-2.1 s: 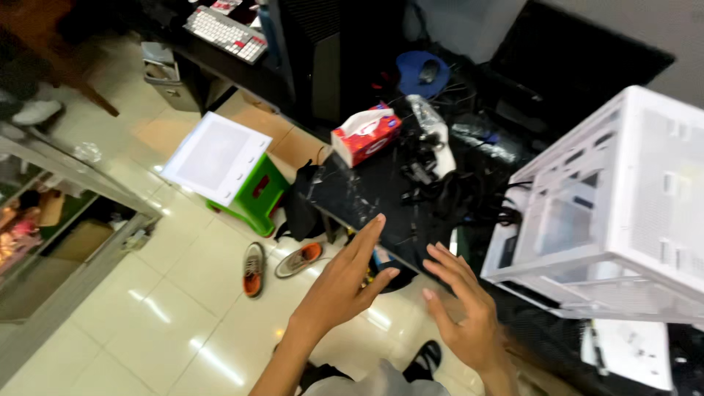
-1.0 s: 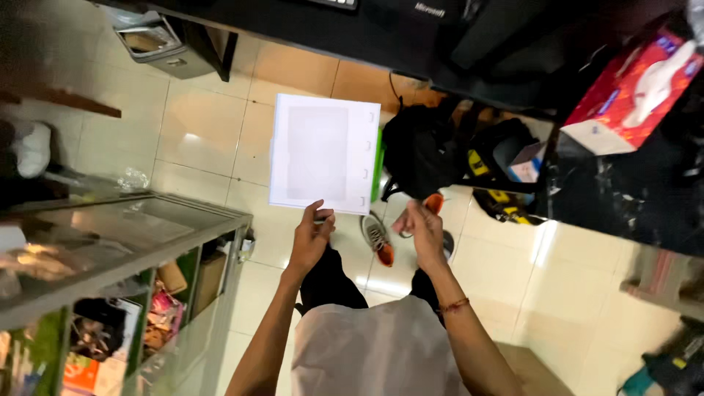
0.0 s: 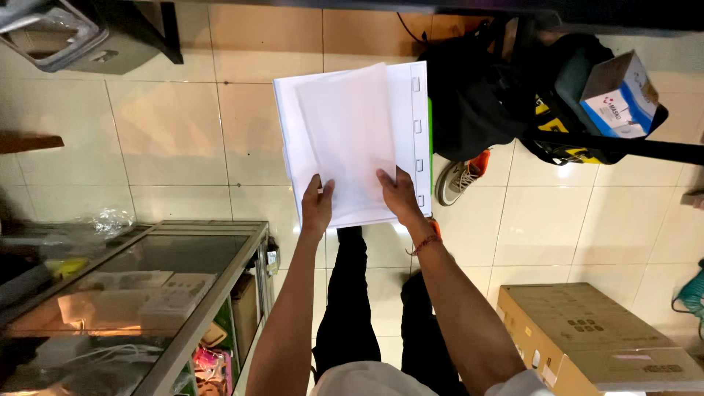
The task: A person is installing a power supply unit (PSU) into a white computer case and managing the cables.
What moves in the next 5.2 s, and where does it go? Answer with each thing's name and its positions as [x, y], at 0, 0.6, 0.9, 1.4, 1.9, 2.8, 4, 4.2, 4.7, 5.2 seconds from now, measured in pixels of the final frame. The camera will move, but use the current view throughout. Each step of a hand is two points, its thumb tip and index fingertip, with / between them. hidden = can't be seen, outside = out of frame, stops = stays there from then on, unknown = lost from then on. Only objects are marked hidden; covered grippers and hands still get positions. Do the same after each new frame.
white mesh top panel: [348, 143] [677, 207] outside hidden hidden hidden hidden hidden hidden hidden
left hand: [330, 184]/[328, 183] [546, 230]/[546, 208] outside unknown
right hand: [378, 170]/[379, 173] [668, 265]/[677, 252] outside unknown

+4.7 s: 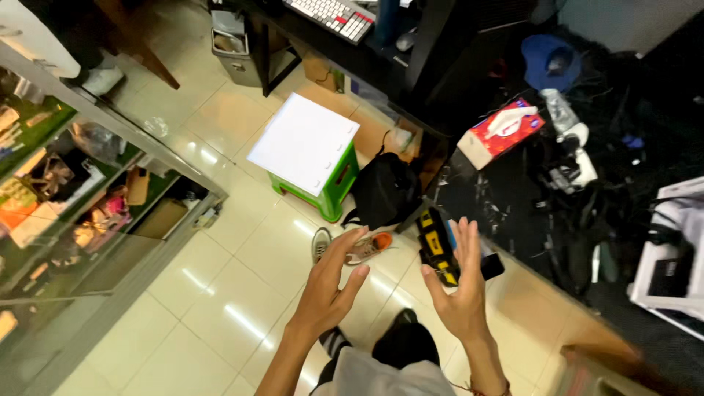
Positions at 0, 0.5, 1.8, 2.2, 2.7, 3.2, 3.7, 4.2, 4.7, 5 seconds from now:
white solid side panel: [304, 143] [304, 143] [303, 139] [327, 157] [434, 224] [552, 303] [665, 280] [618, 234] [538, 149] [514, 145]
left hand: [365, 267]/[367, 231] [294, 126]/[302, 115] [277, 110]/[279, 112] [296, 113]/[307, 93] [406, 164]/[423, 133] [539, 205]/[524, 213] [615, 199]/[604, 197] [590, 180]/[570, 197] [555, 114]/[533, 103] [525, 140]/[529, 123]
right hand: [427, 267]/[474, 224] [329, 158]/[359, 125] [334, 187]/[335, 196] [344, 228]/[332, 239] [501, 394]/[415, 335] [623, 390]/[620, 376] outside [700, 323]/[677, 297] [554, 215]/[552, 217] [544, 204]/[549, 206]

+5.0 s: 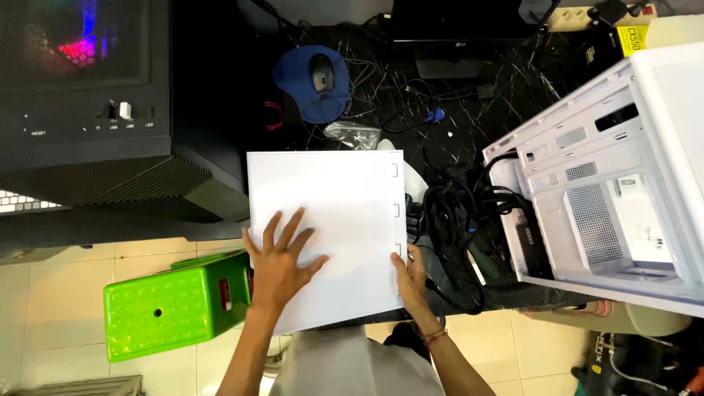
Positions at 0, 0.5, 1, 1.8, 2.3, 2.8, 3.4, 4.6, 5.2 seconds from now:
white solid side panel: [327, 239] [327, 228] [332, 228] [334, 202] [332, 189] stops
black PSU cable bundle: [451, 215] [451, 215] [452, 204] [461, 210] [458, 209] [487, 198] [504, 233] [500, 249] [519, 238]
left hand: [324, 259]/[315, 238] [357, 266]/[347, 235] [395, 265]/[359, 228] [410, 241]/[400, 195] [411, 232]/[402, 187] [408, 229]/[403, 193] [463, 233]/[471, 212] [492, 223]/[479, 233] [540, 286]/[515, 268]
right hand: [397, 254]/[403, 245] [412, 251]/[411, 245] [427, 220]/[438, 219] [460, 229]/[474, 208] [452, 221]/[471, 180] [487, 201]/[499, 193] [500, 249]/[503, 238] [512, 252]/[501, 257] [499, 250]/[498, 246]

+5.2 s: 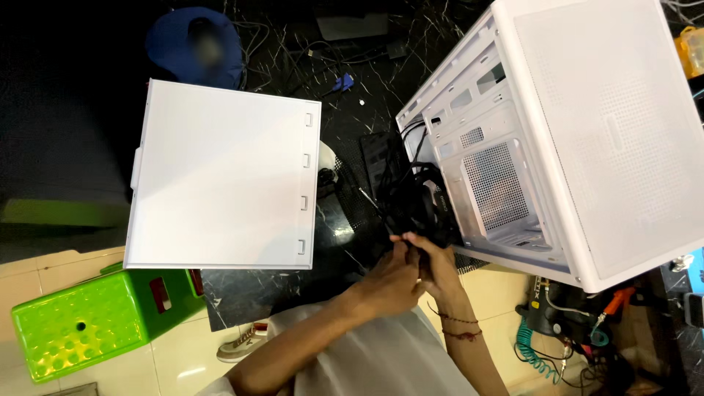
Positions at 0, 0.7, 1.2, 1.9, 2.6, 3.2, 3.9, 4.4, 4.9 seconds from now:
black PSU cable bundle: [418, 220] [425, 232] [435, 232] [431, 227] stops
thin black case cables: [414, 136] [408, 142] [395, 144] [387, 141] [399, 130] [376, 124] [397, 137] [396, 139] [403, 141]
left hand: [430, 272]/[414, 253] [404, 208]/[393, 203] [390, 171]/[392, 176] [410, 128]/[411, 130] [415, 135]/[403, 145] [372, 123]/[369, 119] [397, 110]/[397, 123] [406, 137]/[409, 134] [413, 144]/[412, 142]
right hand: [402, 233]/[404, 228] [427, 236]/[433, 237] [432, 237]/[438, 240] [426, 236]/[432, 238] [427, 236]/[434, 240] [426, 239]/[432, 239] [425, 241]/[429, 239] [423, 245]/[427, 243] [426, 242]/[431, 238]

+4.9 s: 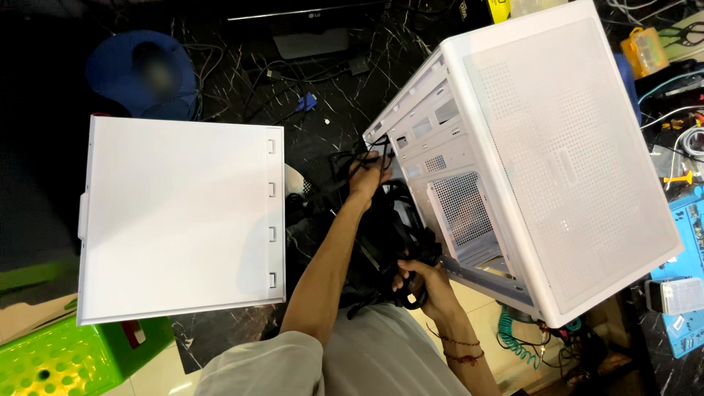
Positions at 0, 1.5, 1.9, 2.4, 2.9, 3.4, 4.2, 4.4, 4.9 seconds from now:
black PSU cable bundle: [401, 247] [401, 252] [400, 251] [402, 253] [396, 258] stops
thin black case cables: [371, 157] [378, 159] [375, 157] [369, 160] [363, 178] [367, 185] [386, 152] [382, 153] [381, 160]
left hand: [381, 160]/[380, 157] [386, 169]/[386, 168] [391, 178]/[359, 153] [366, 181]/[369, 170] [346, 204]/[350, 203] [365, 204]/[366, 206] [402, 163]/[390, 147] [394, 159]/[380, 148] [389, 163]/[374, 167]
right hand: [399, 264]/[403, 258] [399, 266]/[402, 261] [396, 267]/[399, 262] [401, 269]/[404, 265] [395, 272]/[400, 269] stops

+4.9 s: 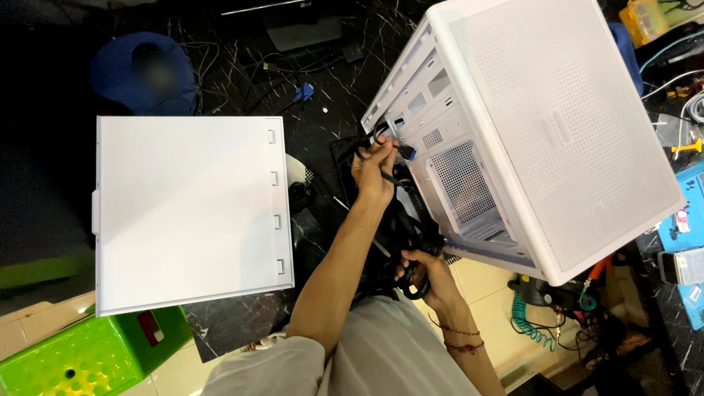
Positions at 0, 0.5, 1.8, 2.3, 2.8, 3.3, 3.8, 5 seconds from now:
black PSU cable bundle: [405, 240] [408, 239] [405, 240] [406, 237] [388, 248] [366, 231] [369, 209] [363, 193]
left hand: [390, 144]/[374, 149] [393, 151]/[377, 154] [352, 133]/[360, 130] [400, 170]/[401, 166] [377, 215]/[375, 220] [384, 218]/[372, 210] [366, 183]/[365, 184] [347, 187]/[358, 184]
right hand: [401, 252]/[404, 250] [402, 253]/[405, 250] [401, 250]/[404, 251] [403, 246]/[401, 245] [396, 254]/[395, 242] [350, 256]/[364, 227] [356, 240]/[387, 207] [379, 203]/[377, 194]

